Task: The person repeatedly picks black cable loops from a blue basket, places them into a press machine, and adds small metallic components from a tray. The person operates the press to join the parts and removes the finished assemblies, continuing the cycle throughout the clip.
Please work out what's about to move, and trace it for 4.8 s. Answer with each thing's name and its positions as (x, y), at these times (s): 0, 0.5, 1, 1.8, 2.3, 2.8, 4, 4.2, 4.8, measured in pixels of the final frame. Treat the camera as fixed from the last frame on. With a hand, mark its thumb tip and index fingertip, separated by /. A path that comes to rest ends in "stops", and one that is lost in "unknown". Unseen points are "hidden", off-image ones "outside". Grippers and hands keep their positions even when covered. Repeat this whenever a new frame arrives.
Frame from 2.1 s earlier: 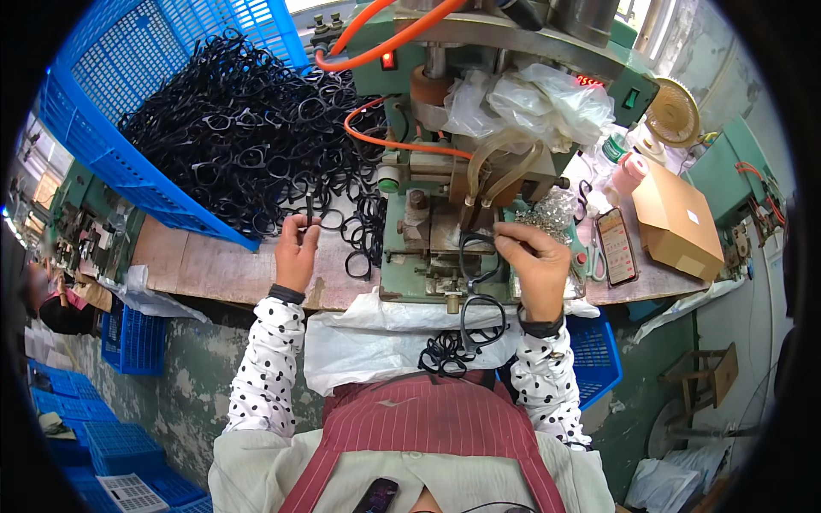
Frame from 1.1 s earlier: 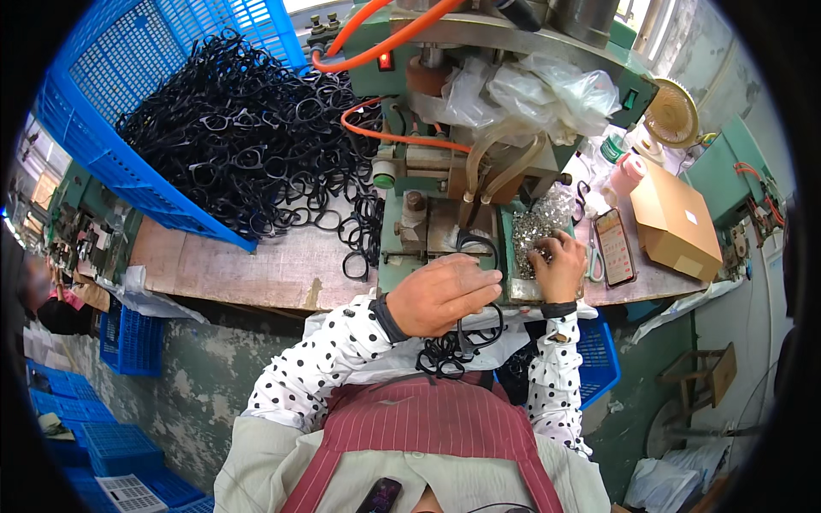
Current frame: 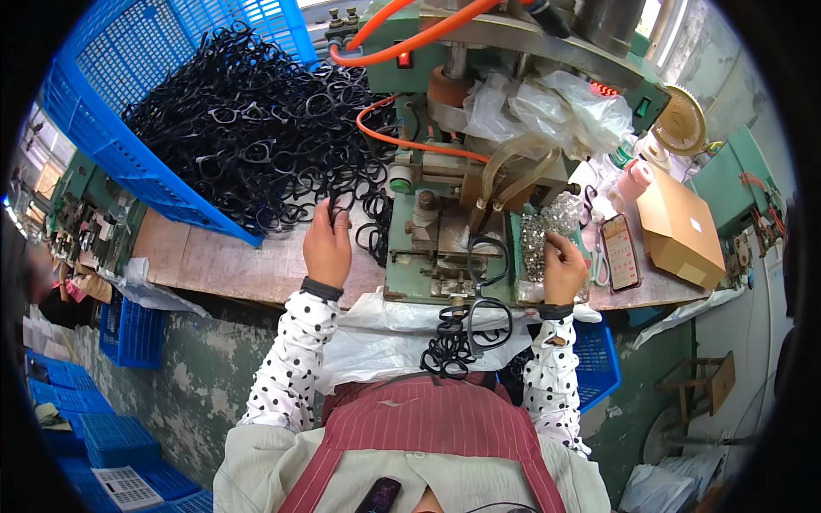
black eyeglass frame: (339, 209) (469, 279) (487, 299) (486, 293) (486, 293) (486, 293) hidden hidden hidden
black eyeglass frame: hidden hidden hidden hidden (364, 192) (379, 211) (488, 291) stops
left hand: (343, 216)/(341, 206) (475, 304)/(504, 280) (476, 314)/(507, 302) (426, 239)/(417, 222) (366, 185)/(358, 192) (374, 224)/(372, 212) (477, 309)/(503, 291) (444, 295)/(447, 258) (340, 201)/(340, 196)
right hand: (548, 244)/(548, 235) (491, 242)/(513, 218) (497, 229)/(525, 198) (555, 247)/(559, 246) (565, 244)/(566, 240) (527, 238)/(526, 228) (556, 251)/(560, 249) (562, 246)/(564, 243) (566, 248)/(566, 246)

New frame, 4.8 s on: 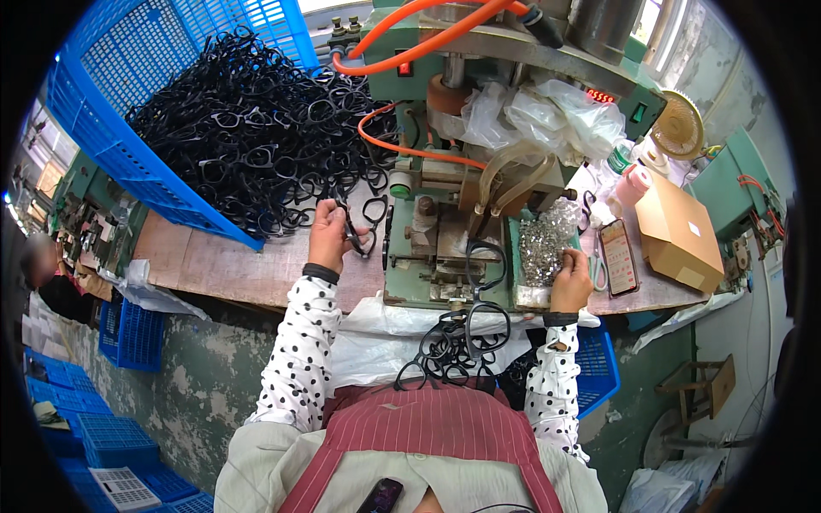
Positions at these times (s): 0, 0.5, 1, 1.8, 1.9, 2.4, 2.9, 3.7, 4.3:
black eyeglass frame: (349, 228) (340, 212) (435, 283) (484, 296) (483, 295) (483, 295) (483, 295) hidden hidden
black eyeglass frame: hidden hidden (371, 226) (371, 226) (371, 226) (371, 217) (351, 226) (400, 167) (474, 292)
left hand: (341, 207)/(341, 202) (354, 209)/(357, 202) (450, 291)/(459, 270) (479, 319)/(501, 297) (475, 341)/(495, 301) (385, 227)/(380, 225) (346, 218)/(352, 211) (402, 179)/(409, 170) (465, 303)/(491, 291)
right hand: (564, 254)/(565, 251) (504, 250)/(503, 233) (477, 231)/(508, 203) (538, 255)/(547, 250) (540, 257)/(549, 250) (556, 253)/(560, 253) (536, 243)/(539, 238) (474, 233)/(505, 211) (490, 229)/(518, 200)

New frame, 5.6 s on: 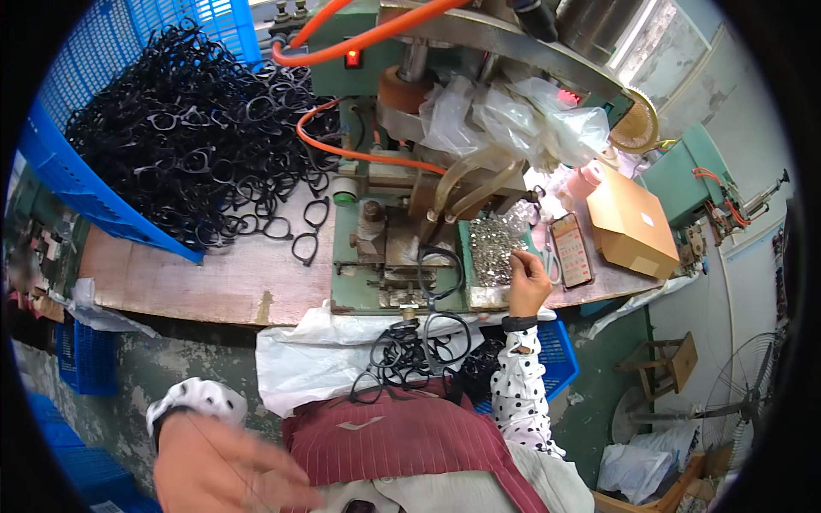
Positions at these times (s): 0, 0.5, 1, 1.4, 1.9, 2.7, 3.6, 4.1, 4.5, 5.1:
black eyeglass frame: (310, 231) (312, 224) (332, 243) (443, 304) stops
bunch of black eyeglass frames: hidden hidden hidden hidden (268, 99) (317, 100) (295, 243) (277, 241) stops
left hand: outside (324, 231)/(316, 221) (320, 239)/(322, 221) (436, 319)/(462, 300) (427, 339)/(452, 303) (338, 108)/(328, 93) (288, 236)/(300, 229) (294, 294)/(280, 291) (285, 242)/(284, 228) (194, 206)/(193, 200)
right hand: (513, 256)/(516, 253) (460, 251)/(458, 233) (427, 232)/(455, 200) (511, 249)/(523, 239) (508, 249)/(513, 250) (530, 282)/(535, 279) (507, 238)/(510, 238) stops

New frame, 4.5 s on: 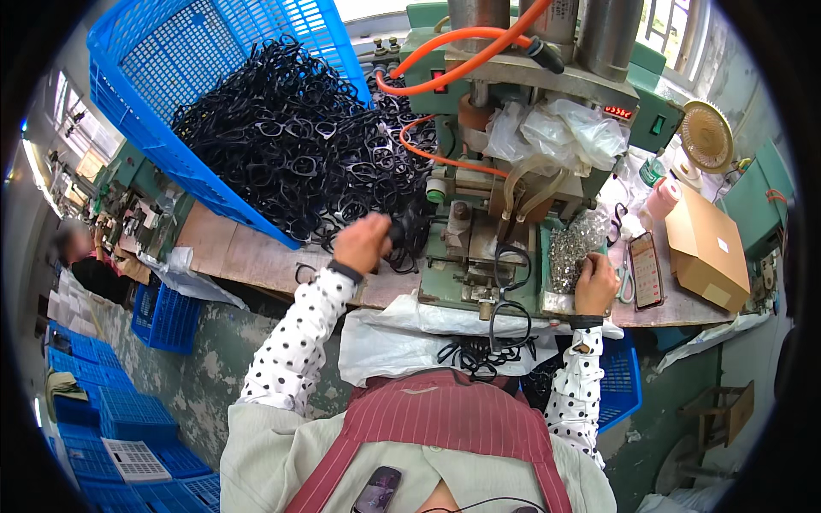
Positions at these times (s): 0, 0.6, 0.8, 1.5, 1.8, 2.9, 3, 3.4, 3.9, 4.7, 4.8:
black eyeglass frame: hidden (310, 190) (318, 277) (413, 242) (412, 173) (508, 300) (508, 300) (508, 300) (508, 300) hidden hidden
black eyeglass frame: hidden hidden hidden hidden hidden hidden hidden (384, 149) (357, 177) (438, 173) (428, 188)
left hand: (383, 236)/(384, 223) (304, 195)/(303, 190) (309, 266)/(306, 268) (411, 227)/(416, 208) (425, 188)/(434, 176) (463, 273)/(466, 259) (420, 193)/(418, 187) (399, 161)/(382, 167) (364, 184)/(364, 192) (437, 190)/(438, 180) (431, 193)/(433, 184)
right hand: (589, 259)/(590, 257) (587, 260)/(590, 258) (584, 260)/(586, 258) (513, 248)/(528, 228) (507, 237)/(535, 213) (585, 264)/(587, 259) (585, 264)/(587, 259) (585, 265)/(587, 259) (562, 259)/(563, 250) (513, 247)/(530, 233) (506, 243)/(530, 225)

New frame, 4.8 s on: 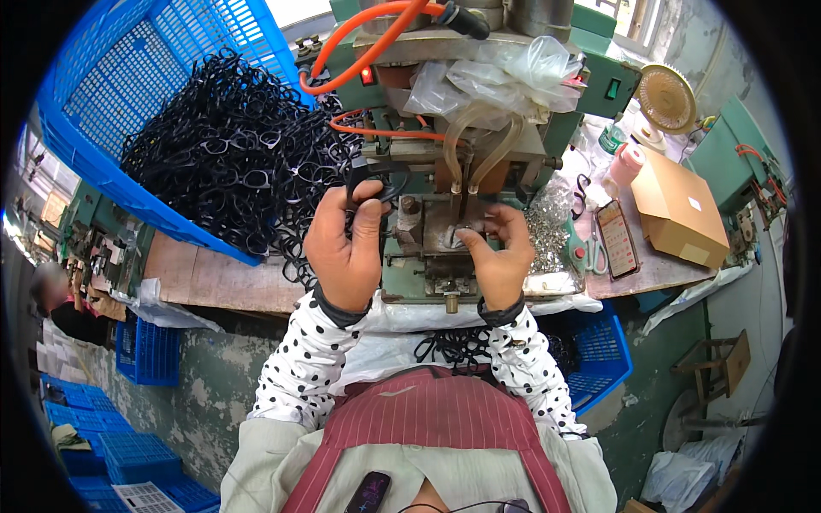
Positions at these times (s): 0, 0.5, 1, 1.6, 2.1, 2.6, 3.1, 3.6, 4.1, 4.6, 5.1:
black eyeglass frame: (375, 186) (443, 288) (474, 289) (476, 287) (476, 287) (479, 299) hidden hidden hidden hidden hidden
black eyeglass frame: hidden hidden hidden (378, 223) (370, 233) (449, 267) (472, 295) (474, 289) (474, 289) (474, 289) (479, 302)
black eyeglass frame: hidden hidden hidden hidden hidden hidden hidden hidden hidden (345, 215) (450, 270)
left hand: (371, 192)/(373, 182) (440, 287)/(456, 268) (463, 299)/(488, 285) (382, 241)/(385, 227) (366, 239)/(364, 228) (455, 293)/(481, 276) (465, 311)/(491, 298) (464, 306)/(493, 291) (373, 200)/(373, 199) (345, 216)/(344, 207) (470, 300)/(482, 276)
right hand: (463, 232)/(486, 210) (474, 223)/(501, 188) (542, 247)/(550, 244) (552, 242)/(555, 239) (540, 237)/(542, 232) (469, 236)/(489, 207) (501, 223)/(528, 196) (546, 244)/(549, 240) (554, 242)/(555, 237) (532, 236)/(532, 228) (471, 238)/(490, 213)

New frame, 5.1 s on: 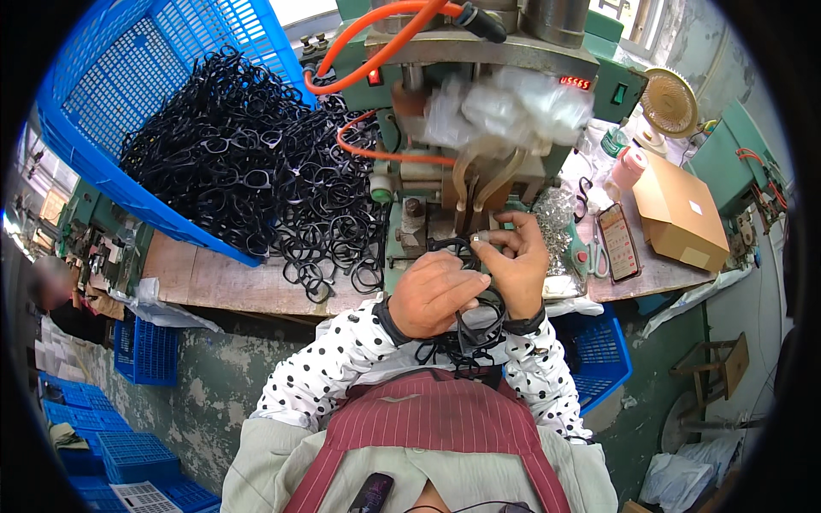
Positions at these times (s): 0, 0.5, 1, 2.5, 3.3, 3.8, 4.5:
black eyeglass frame: (455, 273) (477, 290) (479, 292) (476, 294) hidden hidden hidden
black eyeglass frame: hidden hidden hidden (377, 230) (439, 284) (480, 292) (477, 289)
left hand: (474, 304)/(488, 280) (470, 308)/(499, 294) (469, 309)/(498, 294) (362, 231)/(356, 205) (441, 285)/(465, 266) (467, 302)/(496, 289) (327, 220)/(318, 210)
right hand: (476, 242)/(496, 217) (531, 224)/(549, 205) (544, 245)/(548, 243) (487, 236)/(495, 221) (474, 231)/(506, 193) (551, 260)/(561, 258) (560, 246)/(563, 241)

